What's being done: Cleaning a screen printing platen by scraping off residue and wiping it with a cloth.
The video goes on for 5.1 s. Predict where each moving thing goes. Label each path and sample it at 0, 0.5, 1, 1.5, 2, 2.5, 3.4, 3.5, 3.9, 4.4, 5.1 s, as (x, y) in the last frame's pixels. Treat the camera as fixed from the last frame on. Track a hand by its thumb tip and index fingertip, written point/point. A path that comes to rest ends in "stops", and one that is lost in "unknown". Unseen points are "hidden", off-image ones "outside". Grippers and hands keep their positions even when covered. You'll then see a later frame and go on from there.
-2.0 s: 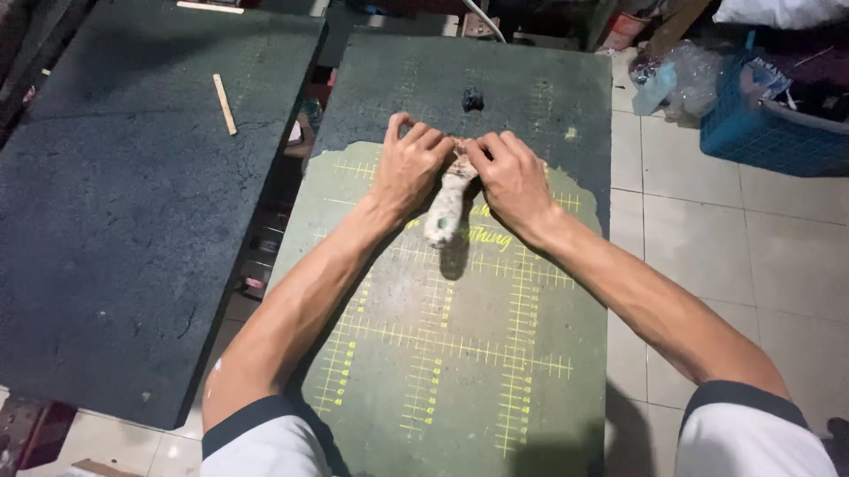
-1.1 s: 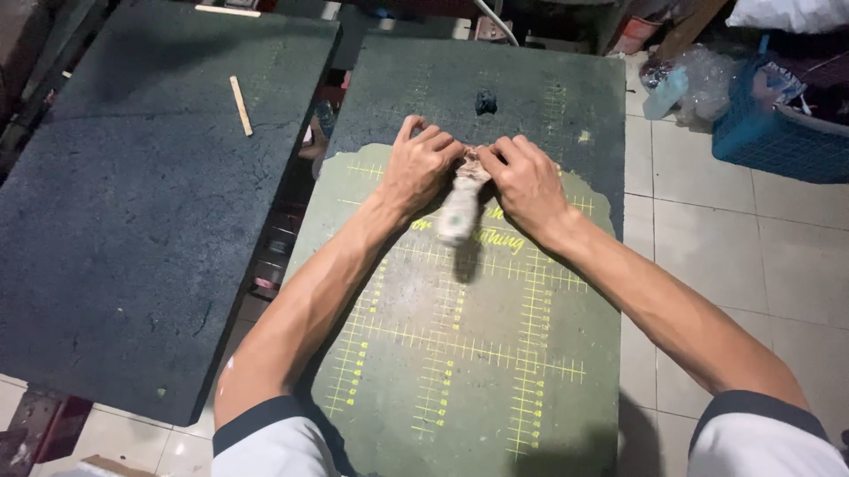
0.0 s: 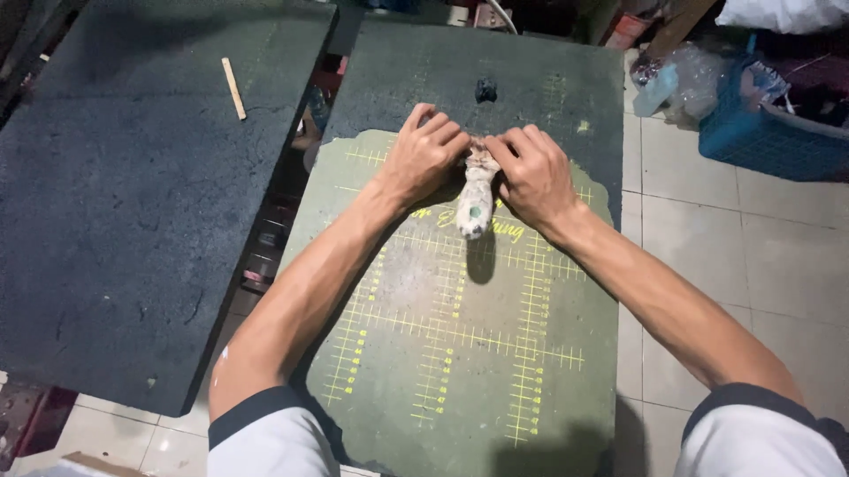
paint-crusted scraper with white handle: (478, 186) (479, 181) (485, 177) (480, 165) (500, 173) (495, 181) (488, 181) (493, 172) (578, 174) (495, 204) (505, 196)
left hand: (469, 138)/(459, 150) (470, 141)/(461, 148) (471, 144)/(462, 149) (470, 138)/(461, 141) (473, 141)/(471, 143) (474, 137)/(467, 145) (469, 137)/(475, 132) (468, 130)/(473, 125) (455, 136)/(456, 118) (459, 137)/(453, 133) (466, 144)/(471, 128)
right hand: (497, 157)/(488, 146) (504, 155)/(489, 147) (504, 156)/(490, 149) (500, 149)/(488, 143) (497, 159)/(495, 151) (514, 151)/(496, 146) (507, 146)/(497, 144) (494, 137)/(490, 133) (542, 121)/(536, 110) (504, 162)/(496, 159) (504, 155)/(498, 152)

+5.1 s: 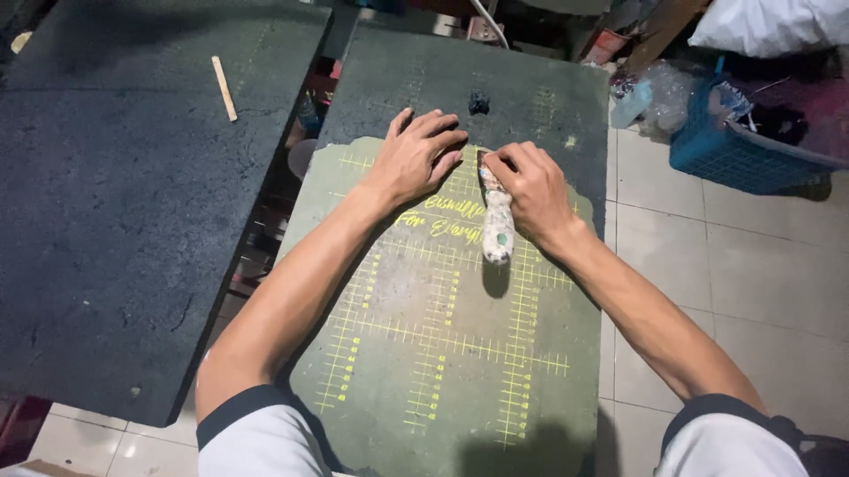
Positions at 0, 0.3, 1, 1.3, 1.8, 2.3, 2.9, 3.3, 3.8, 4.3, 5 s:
paint-crusted scraper with white handle: (496, 207) (483, 202) (496, 205) (484, 197) (488, 190) (499, 197) (500, 201) (501, 200) (500, 198) (496, 196) (478, 187)
right hand: (497, 168)/(490, 165) (489, 162)/(484, 158) (493, 168)/(490, 165) (497, 160)/(490, 154) (498, 163)/(496, 145) (488, 161)/(487, 151) (483, 165)/(482, 152) (485, 166)/(482, 161) (488, 166)/(488, 162) (486, 165)/(486, 161) (487, 156)/(484, 151)

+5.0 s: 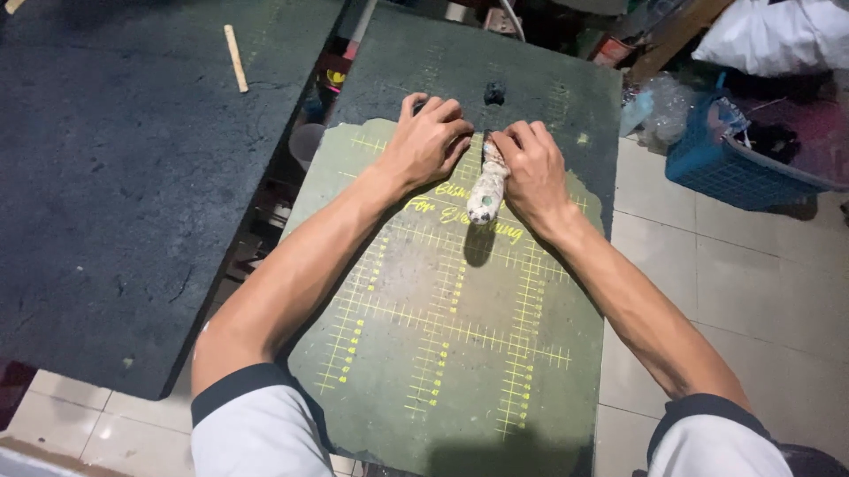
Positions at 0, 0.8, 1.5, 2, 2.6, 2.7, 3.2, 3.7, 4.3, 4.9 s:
paint-crusted scraper with white handle: (490, 179) (508, 180) (501, 194) (501, 189) (498, 187) (498, 189) (493, 181) (501, 179) (516, 172) (583, 155)
peeled piece of dark residue: (418, 106) (418, 105) (402, 102) (403, 101) (403, 102) (404, 102) (410, 104) (407, 103) (414, 106) (460, 126)
left hand: (467, 143)/(467, 134) (467, 142)/(467, 135) (452, 130)/(451, 127) (453, 131)/(450, 129) (449, 126)/(449, 131) (450, 126)/(449, 130) (456, 129)/(452, 130) (451, 126)/(448, 132) (462, 128)/(465, 117) (472, 140)/(469, 120)
right hand: (501, 148)/(498, 143) (500, 148)/(497, 143) (488, 157)/(485, 149) (486, 155)/(484, 148) (481, 150)/(485, 140) (484, 152)/(485, 144) (483, 146)/(479, 134) (486, 147)/(486, 131) (496, 137)/(487, 124) (531, 113)/(527, 112)

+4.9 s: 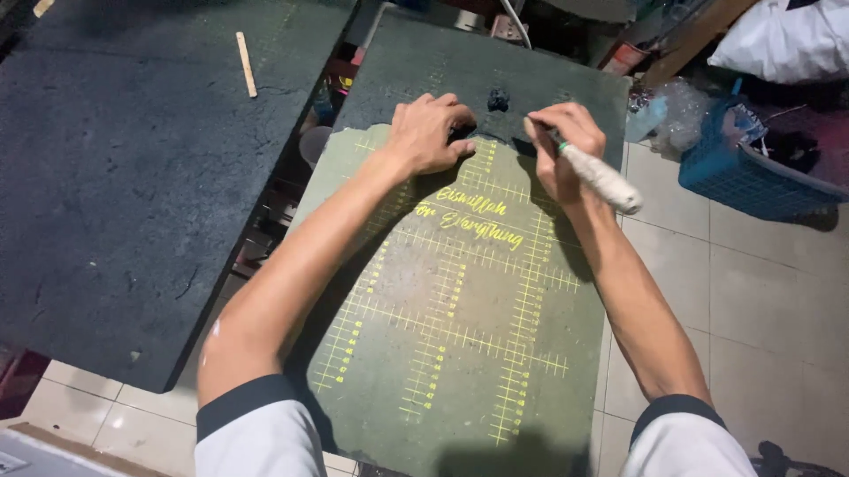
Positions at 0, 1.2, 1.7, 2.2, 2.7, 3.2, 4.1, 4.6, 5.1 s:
paint-crusted scraper with white handle: (582, 163) (609, 168) (612, 171) (617, 169) (628, 169) (546, 213) (549, 214) (536, 203) (541, 207)
peeled piece of dark residue: (462, 131) (524, 140) (524, 139) (529, 147) (523, 141) stops
left hand: (473, 146)/(471, 126) (514, 131)/(509, 136) (511, 132)/(512, 134) (524, 147)/(516, 142) (526, 130)/(515, 133) (523, 126)/(518, 129) (508, 116)/(511, 129) (505, 117)/(509, 128) (499, 116)/(507, 125)
right hand: (531, 120)/(528, 119) (555, 113)/(553, 108) (558, 110)/(555, 104) (564, 108)/(561, 101) (571, 107)/(566, 98) (538, 177)/(535, 170) (536, 176)/(532, 162) (536, 167)/(526, 151) (531, 169)/(528, 159)

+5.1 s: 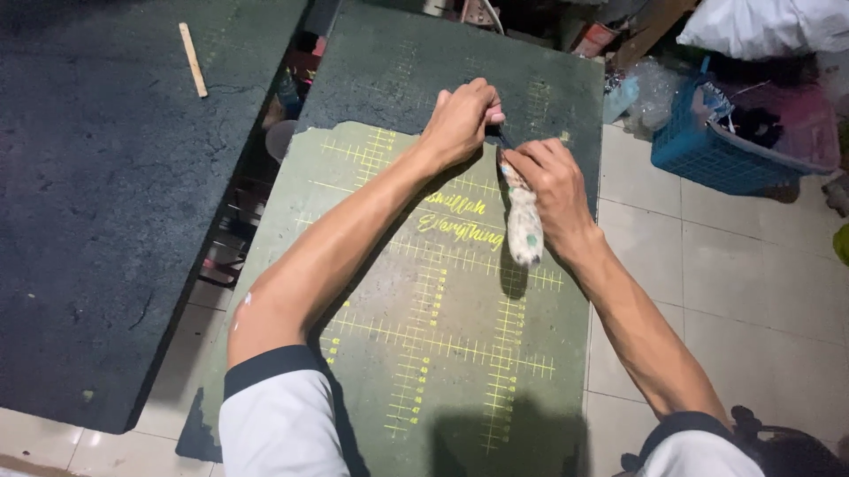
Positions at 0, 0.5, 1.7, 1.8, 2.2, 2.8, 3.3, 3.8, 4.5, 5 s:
paint-crusted scraper with white handle: (520, 207) (512, 203) (528, 212) (526, 203) (520, 202) (519, 200) (514, 196) (511, 199) (508, 194) (500, 194)
peeled piece of dark residue: (495, 131) (495, 130) (493, 129) (494, 129) (490, 127) (488, 126) (486, 125) (485, 118) stops
left hand: (472, 111)/(481, 120) (478, 109)/(482, 120) (480, 107)/(484, 117) (480, 107)/(484, 118) (497, 109)/(490, 113) (495, 108)/(494, 116) (499, 110)/(497, 112) (488, 104)/(501, 103) (483, 102)/(494, 93) (479, 100)/(495, 92)
right hand: (508, 167)/(505, 156) (510, 162)/(504, 149) (510, 172)/(509, 159) (519, 168)/(506, 153) (505, 161)/(499, 145) (500, 163)/(495, 149) (495, 156)/(491, 147) (491, 162)/(491, 145) (490, 152)/(487, 141) (491, 160)/(485, 137)

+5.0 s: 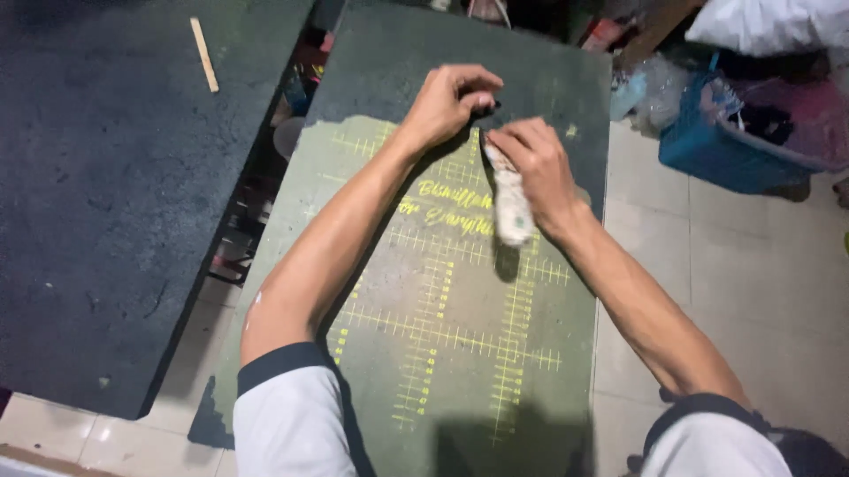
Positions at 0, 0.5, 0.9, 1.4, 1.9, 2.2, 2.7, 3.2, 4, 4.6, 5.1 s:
left hand: (486, 96)/(502, 87) (478, 114)/(495, 98) (475, 120)/(494, 114) (472, 116)/(492, 111) (468, 112)/(490, 107) (472, 113)/(490, 107) (476, 117)/(489, 105) stops
right hand: (498, 155)/(492, 133) (493, 153)/(488, 141) (489, 151)/(485, 142) (492, 150)/(487, 141) (498, 141)/(493, 134) (489, 145)/(484, 135) (488, 145)/(484, 136) (487, 150)/(484, 143) (489, 147)/(485, 141) stops

